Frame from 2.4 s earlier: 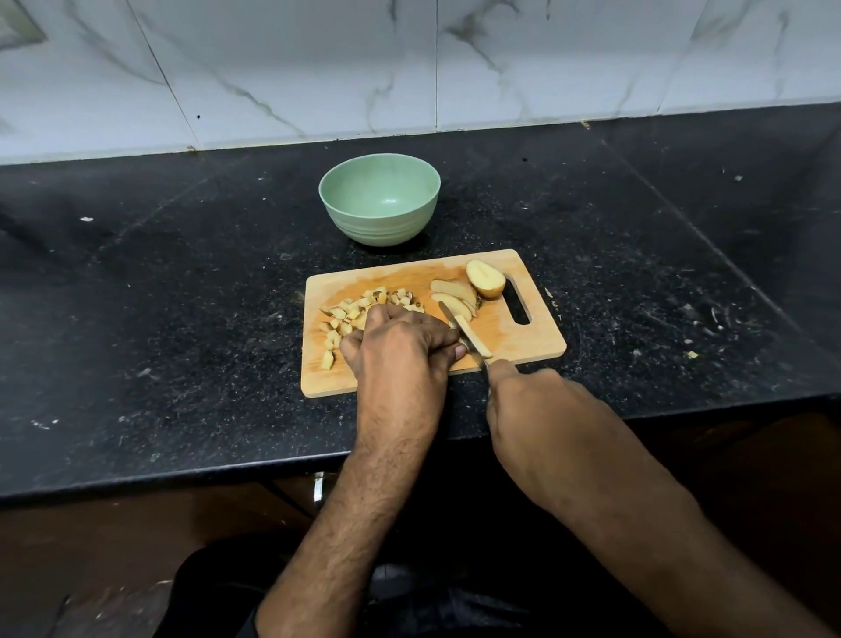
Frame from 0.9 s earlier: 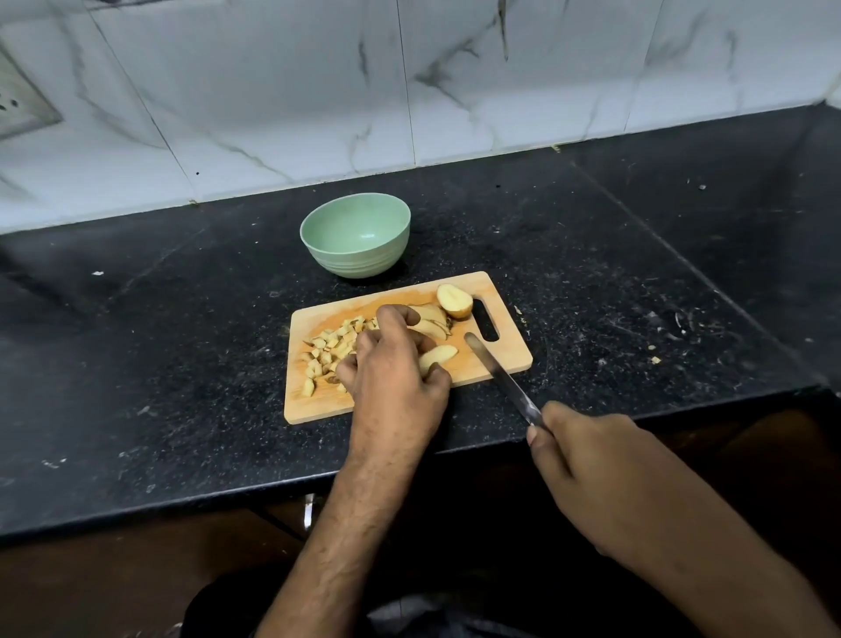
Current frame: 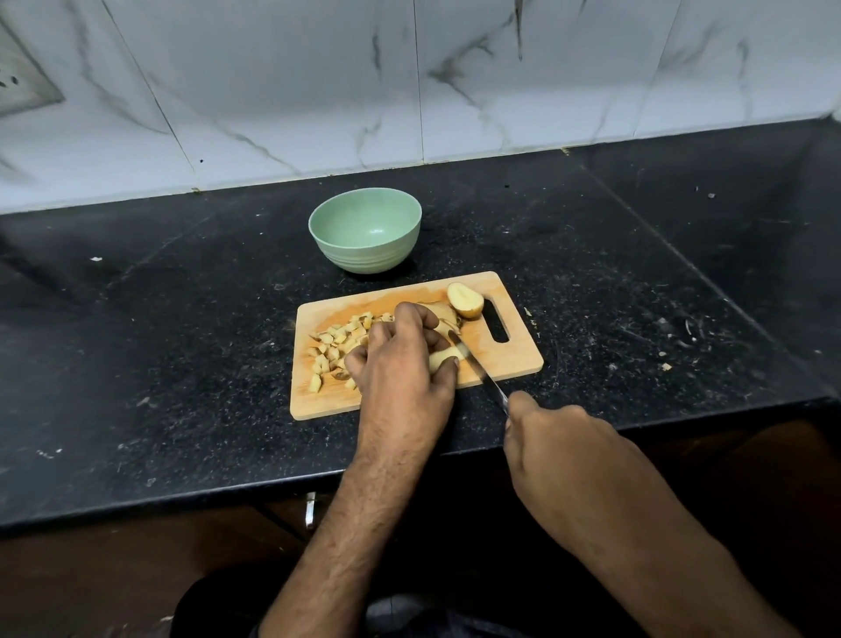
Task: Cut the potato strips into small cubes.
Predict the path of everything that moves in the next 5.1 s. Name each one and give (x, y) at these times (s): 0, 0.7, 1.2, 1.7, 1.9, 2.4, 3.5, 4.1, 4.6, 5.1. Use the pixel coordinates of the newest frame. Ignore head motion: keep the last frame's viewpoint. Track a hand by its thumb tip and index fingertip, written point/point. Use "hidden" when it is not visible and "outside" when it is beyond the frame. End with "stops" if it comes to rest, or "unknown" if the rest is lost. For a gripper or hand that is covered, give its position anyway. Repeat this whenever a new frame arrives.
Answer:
kitchen knife: (489, 381) (510, 413) (483, 386) (479, 389) (497, 411) (481, 393) (473, 388) (482, 399) (486, 398) (465, 397)
left hand: (452, 355)/(434, 318) (454, 357)/(430, 322) (447, 358)/(427, 323) (447, 359)/(428, 326) (446, 358)/(426, 328) (441, 367)/(417, 327) (438, 362)/(429, 324) (441, 360)/(424, 327) (439, 370)/(410, 332) (430, 369)/(404, 331)
right hand: (507, 404)/(509, 413) (529, 439)/(538, 454) (499, 405)/(509, 423) (503, 412)/(507, 425) (515, 441)/(525, 457) (498, 411)/(517, 434) (490, 403)/(504, 418) (502, 416)/(515, 437) (503, 419)/(525, 443) (483, 414)/(493, 430)

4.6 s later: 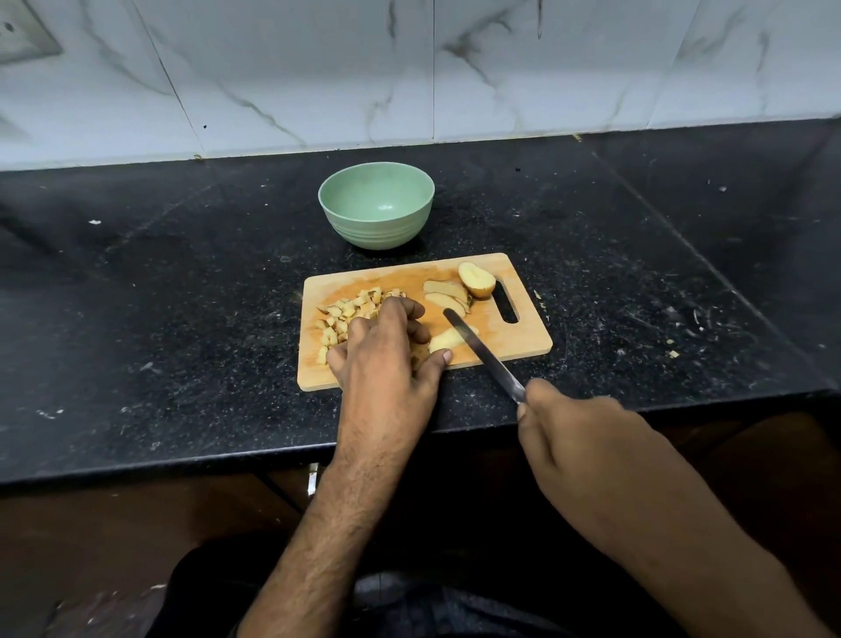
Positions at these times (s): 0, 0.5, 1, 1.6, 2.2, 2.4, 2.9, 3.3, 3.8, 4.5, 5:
kitchen knife: (501, 374) (476, 373) (503, 406) (474, 380) (466, 379) (488, 400) (525, 376) (519, 367) (519, 363) (518, 370) (517, 373)
pile of diced potato: (352, 316) (352, 316) (352, 316) (352, 316) (352, 316) (352, 316) (352, 316) (352, 316) (352, 316) (352, 316) (409, 330)
left hand: (449, 346)/(423, 306) (440, 346)/(417, 305) (439, 347)/(411, 309) (433, 350)/(415, 315) (434, 346)/(409, 312) (431, 344)/(406, 314) (463, 343)/(449, 317) (444, 325)/(443, 320) (394, 316)/(427, 282) (464, 320)/(459, 312) (413, 295)/(418, 296)
right hand: (517, 394)/(538, 419) (495, 390)/(503, 406) (521, 428)/(537, 450) (490, 398)/(504, 419) (486, 400)/(496, 416) (506, 425)/(524, 452) (542, 400)/(564, 430) (535, 389)/(555, 416) (536, 388)/(554, 415) (533, 389)/(550, 417) (527, 395)/(536, 425)

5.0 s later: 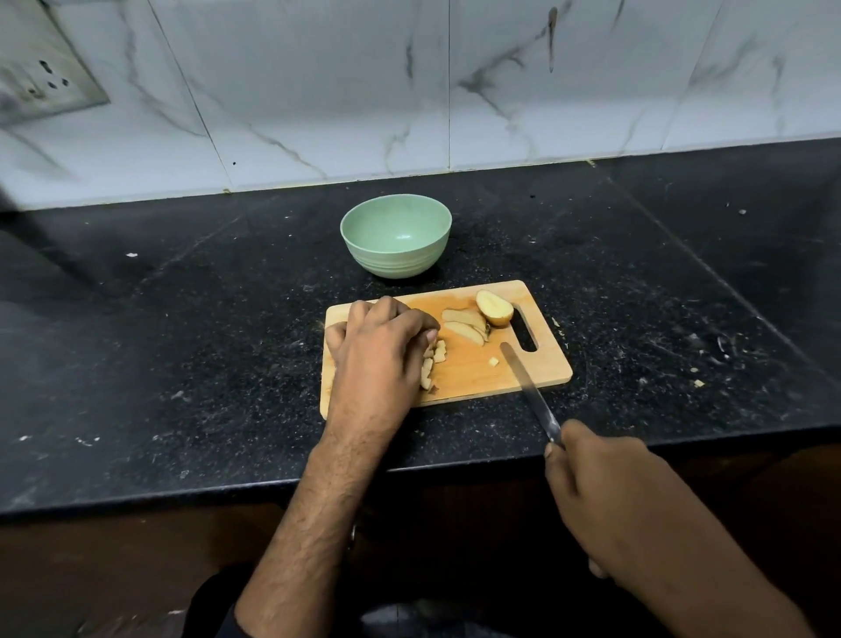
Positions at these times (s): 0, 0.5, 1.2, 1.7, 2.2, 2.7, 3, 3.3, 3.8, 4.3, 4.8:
kitchen knife: (537, 404) (458, 393) (445, 358) (475, 363) (526, 402) (482, 381) (449, 371) (463, 361) (476, 374) (529, 366) (528, 376)
pile of diced potato: (428, 359) (407, 348) (402, 345) (419, 346) (361, 355) (387, 351) (404, 348) (420, 350) (416, 348) (368, 351) (368, 351)
left hand: (432, 326)/(438, 326) (426, 361)/(405, 314) (397, 337)/(397, 318) (448, 343)/(439, 320) (466, 319)/(459, 311) (418, 315)/(417, 311) (381, 312)/(382, 309) (414, 313)/(409, 308) (402, 329)/(403, 311) (492, 332)/(470, 303) (484, 334)/(466, 311)
right hand: (548, 427)/(558, 457) (461, 416)/(468, 438) (448, 373)/(455, 380) (485, 379)/(492, 387) (533, 417)/(547, 438) (485, 399)/(491, 408) (453, 391)/(459, 396) (472, 383)/(480, 388) (484, 397)/(490, 408) (534, 386)/(544, 404) (538, 396)/(548, 416)

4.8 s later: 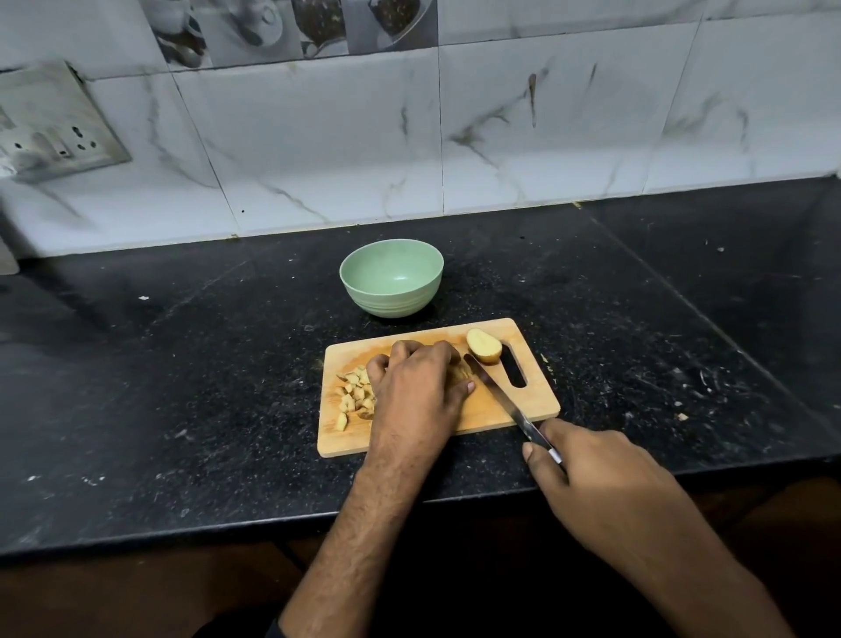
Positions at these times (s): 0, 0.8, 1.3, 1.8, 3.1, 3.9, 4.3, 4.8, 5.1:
kitchen knife: (514, 412) (509, 418) (526, 442) (536, 462) (503, 426) (499, 429) (533, 460) (519, 435) (522, 429)
long potato slice: (460, 374) (470, 394) (477, 408) (474, 408) (467, 399) stops
left hand: (474, 371)/(456, 349) (489, 389)/(473, 379) (490, 416)/(483, 385) (478, 405)/(460, 377) (475, 395)/(462, 379) (468, 396)/(462, 390) (467, 396)/(460, 392) (468, 393)/(456, 385) (471, 395)/(461, 374)
right hand: (522, 432)/(534, 451) (519, 438)/(534, 458) (538, 467)/(571, 500) (543, 485)/(578, 513) (512, 440)/(537, 462) (526, 449)/(535, 472) (557, 482)/(583, 506) (539, 451)/(553, 472) (539, 448)/(561, 470)

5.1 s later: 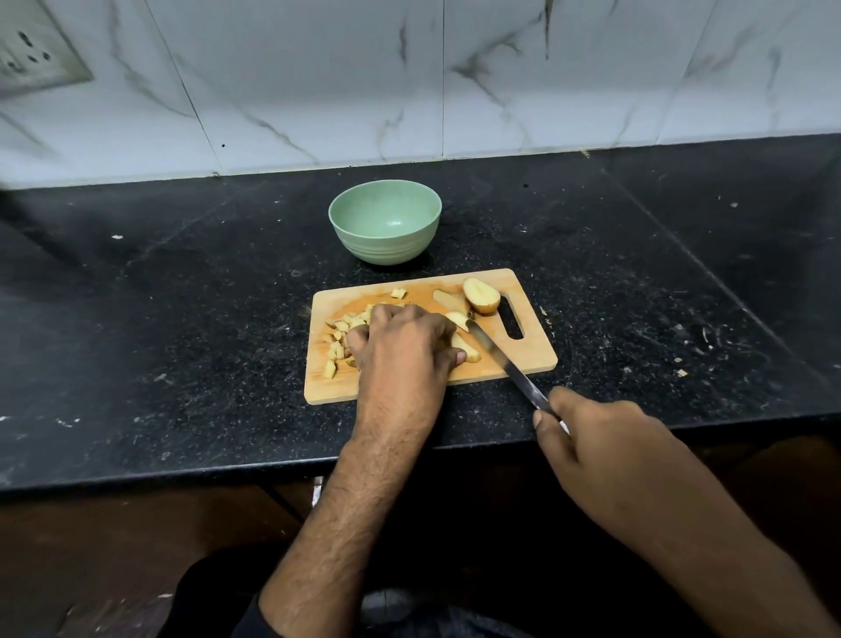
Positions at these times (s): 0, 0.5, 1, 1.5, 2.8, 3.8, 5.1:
kitchen knife: (519, 379) (528, 383) (510, 377) (513, 374) (521, 376) (512, 405) (507, 408)
left hand: (466, 344)/(456, 323) (482, 335)/(470, 326) (473, 335)/(464, 324) (479, 336)/(465, 325) (466, 338)/(452, 322) (462, 338)/(453, 332) (445, 336)/(442, 336)
right hand: (536, 398)/(556, 421) (540, 405)/(564, 432) (521, 396)/(533, 419) (526, 394)/(540, 410) (537, 397)/(552, 431) (528, 423)/(534, 444) (525, 427)/(546, 461)

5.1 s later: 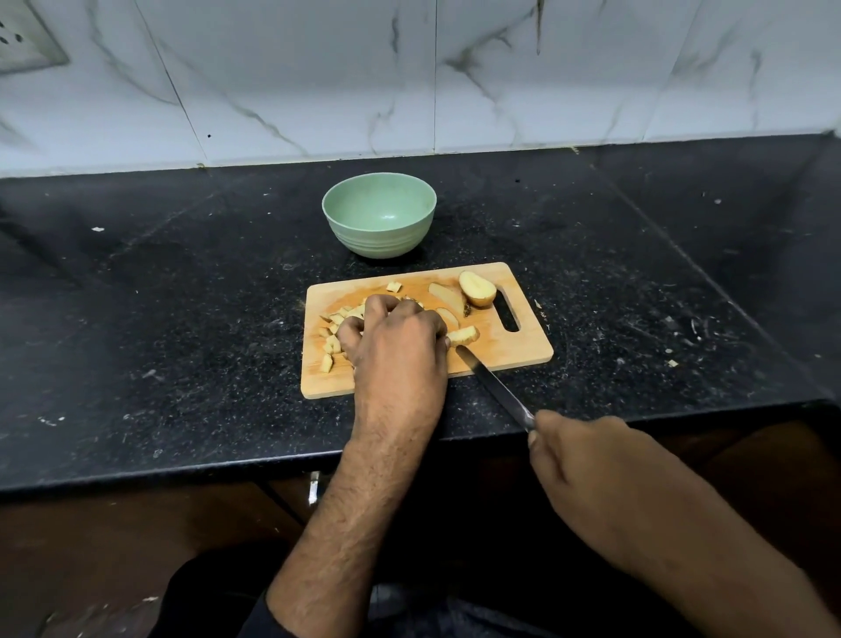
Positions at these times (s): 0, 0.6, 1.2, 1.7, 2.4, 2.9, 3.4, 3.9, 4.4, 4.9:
kitchen knife: (509, 400) (519, 370) (456, 361) (488, 363) (494, 351) (516, 359) (512, 381) (508, 376) (505, 371) (502, 369)
short potato wedge: (448, 320) (448, 320) (448, 320) (448, 320) (438, 306) (466, 331) (474, 348) stops
pile of diced potato: (343, 326) (343, 326) (410, 335) (352, 328) stops
left hand: (444, 330)/(441, 329) (475, 324)/(462, 315) (409, 303)/(414, 292) (456, 334)/(451, 317) (446, 306)/(437, 290) (474, 328)/(472, 305) (471, 337)/(478, 330) (476, 337)/(470, 318) (478, 338)/(474, 327) (476, 338)/(470, 328)
right hand: (526, 417)/(547, 451) (534, 386)/(541, 418) (470, 379)/(470, 400) (501, 384)/(512, 411) (503, 374)/(510, 397) (526, 384)/(540, 412) (521, 405)/(536, 434) (519, 394)/(529, 427) (520, 388)/(525, 415) (515, 392)/(519, 412)

